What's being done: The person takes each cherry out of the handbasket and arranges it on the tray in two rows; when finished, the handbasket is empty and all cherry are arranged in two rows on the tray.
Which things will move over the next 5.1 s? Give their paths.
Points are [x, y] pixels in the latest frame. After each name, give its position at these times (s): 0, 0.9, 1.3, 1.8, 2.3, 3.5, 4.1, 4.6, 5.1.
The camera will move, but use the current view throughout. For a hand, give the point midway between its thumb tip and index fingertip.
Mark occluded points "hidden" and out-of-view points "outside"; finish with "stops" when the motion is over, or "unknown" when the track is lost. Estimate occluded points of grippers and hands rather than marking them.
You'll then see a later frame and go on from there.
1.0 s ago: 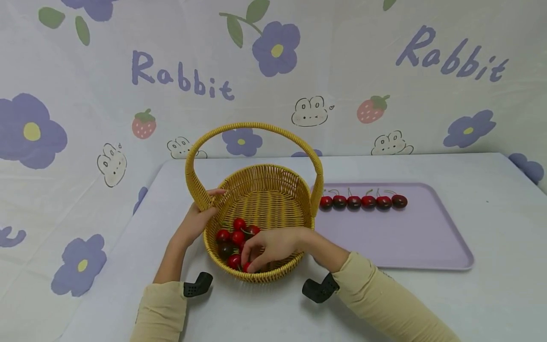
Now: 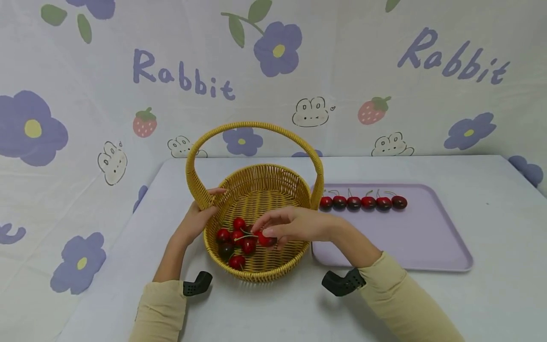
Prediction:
red cherry: [266, 237] [304, 231] [319, 228] [349, 210] [380, 191] [419, 194] [418, 202] stops
right hand: [266, 227] [301, 228] [317, 221] [346, 205] [373, 189] [408, 189] [408, 196] stops

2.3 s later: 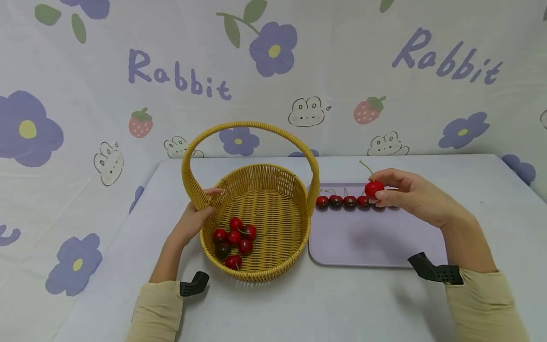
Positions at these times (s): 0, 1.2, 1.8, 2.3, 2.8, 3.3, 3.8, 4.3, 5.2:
red cherry: [374, 190] [413, 193] [412, 201] stops
right hand: [369, 188] [403, 188] [403, 195] [402, 197] [404, 194] [415, 186] [406, 173] [395, 171] [345, 188]

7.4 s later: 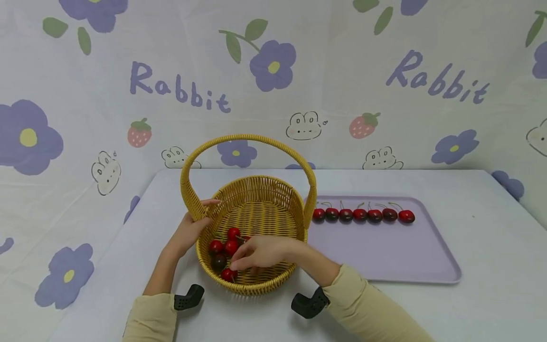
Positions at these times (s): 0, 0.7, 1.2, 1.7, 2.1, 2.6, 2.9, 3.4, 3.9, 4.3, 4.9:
red cherry: [228, 276] [231, 277] [235, 260] [241, 252] [250, 246] [263, 244] [279, 240] [299, 228] [325, 226] [333, 234] [323, 241]
right hand: [242, 258] [239, 267] [242, 250] [247, 245] [251, 241] [265, 239] [279, 235] [296, 218] [322, 221] [327, 227] [320, 231]

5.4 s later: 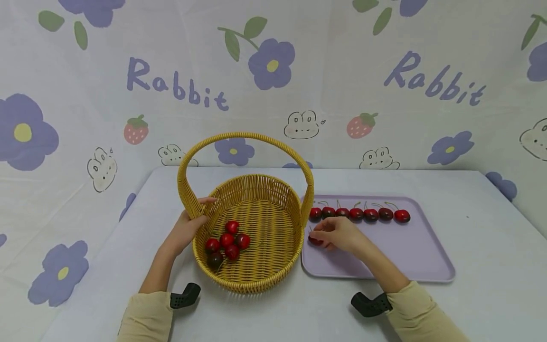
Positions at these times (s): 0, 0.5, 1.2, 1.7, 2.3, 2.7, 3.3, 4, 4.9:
right hand: [314, 228] [316, 225] [317, 226] [317, 226] [319, 224] [324, 217] [312, 230] [273, 226] [254, 220]

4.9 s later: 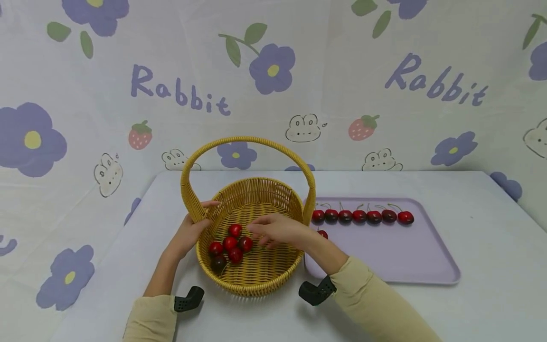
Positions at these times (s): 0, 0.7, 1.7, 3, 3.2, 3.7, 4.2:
red cherry: [245, 244] [242, 250] hidden [241, 238] [248, 239] [261, 240] [276, 228]
right hand: [256, 223] [249, 236] [235, 261] [247, 231] [253, 228] [264, 231] [278, 222]

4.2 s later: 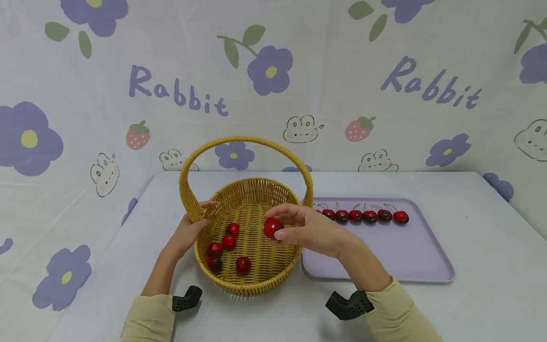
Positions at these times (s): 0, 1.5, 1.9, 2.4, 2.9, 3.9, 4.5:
red cherry: [273, 228] [326, 192] [328, 185] [328, 202] [334, 221] [334, 238] [333, 238]
right hand: [276, 222] [325, 188] [330, 181] [327, 195] [332, 214] [330, 228] [330, 228]

